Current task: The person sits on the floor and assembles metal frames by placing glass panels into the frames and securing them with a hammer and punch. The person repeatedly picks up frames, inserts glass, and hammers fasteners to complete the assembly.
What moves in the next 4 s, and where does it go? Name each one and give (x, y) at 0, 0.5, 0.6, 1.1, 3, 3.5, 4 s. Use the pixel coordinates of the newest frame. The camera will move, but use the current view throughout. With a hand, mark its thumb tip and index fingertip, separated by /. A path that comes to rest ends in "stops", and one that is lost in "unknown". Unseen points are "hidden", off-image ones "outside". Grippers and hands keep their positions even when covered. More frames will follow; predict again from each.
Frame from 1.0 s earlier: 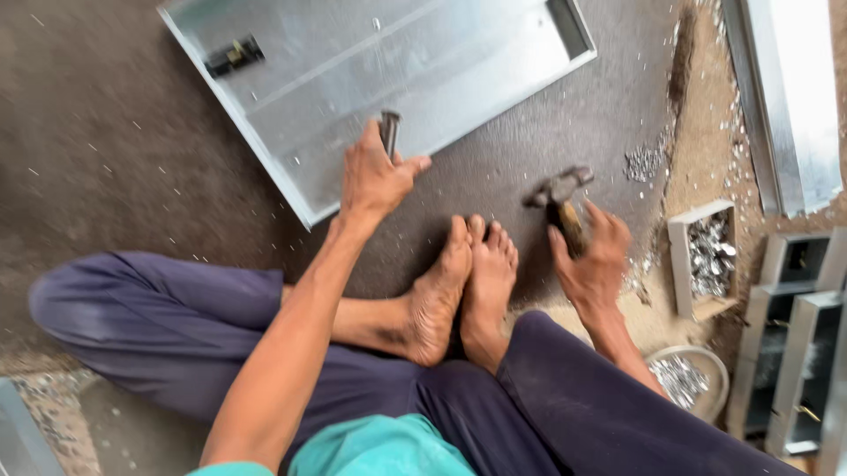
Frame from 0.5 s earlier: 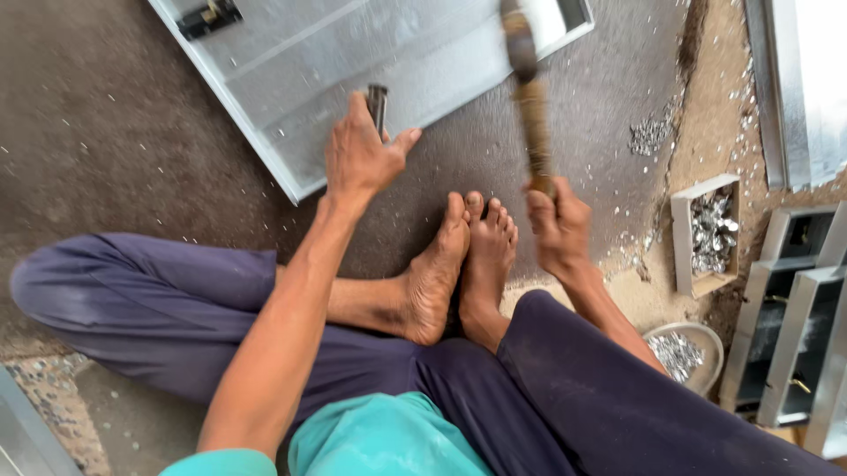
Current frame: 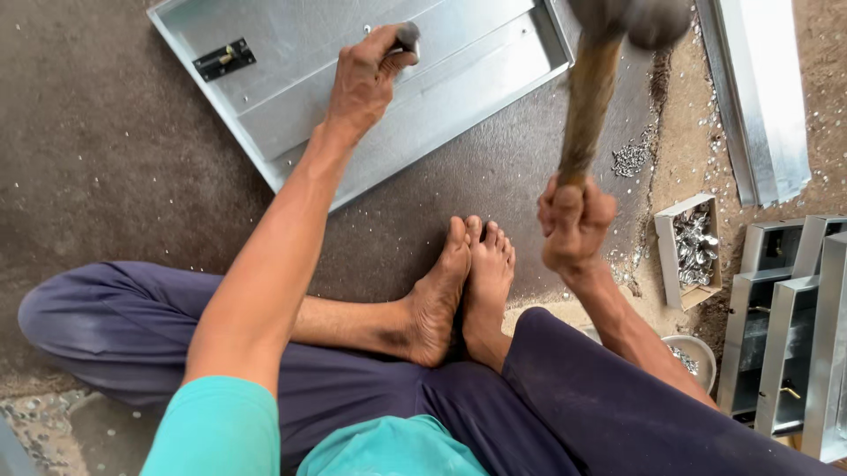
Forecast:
rectangular metal frame panel with black latch: (360, 73) (360, 73) (360, 73) (360, 73) outside outside hidden
wooden-handled hammer: (590, 90) (676, 122) (748, 191) (506, 107) (555, 221) stops
steel punch: (404, 40) (423, 78) (427, 81) (421, 67) hidden (532, 233) (532, 233)
left hand: (413, 52)/(412, 35) (428, 83)/(436, 58) (428, 84)/(439, 59) (404, 53)/(425, 36) (737, 317)/(801, 297) (577, 203)/(591, 187) (448, 160)/(450, 147)
right hand: (565, 199)/(547, 210) (608, 209)/(579, 207) (592, 215)/(573, 215) (540, 178)/(530, 213) (831, 317)/(797, 293) outside unknown

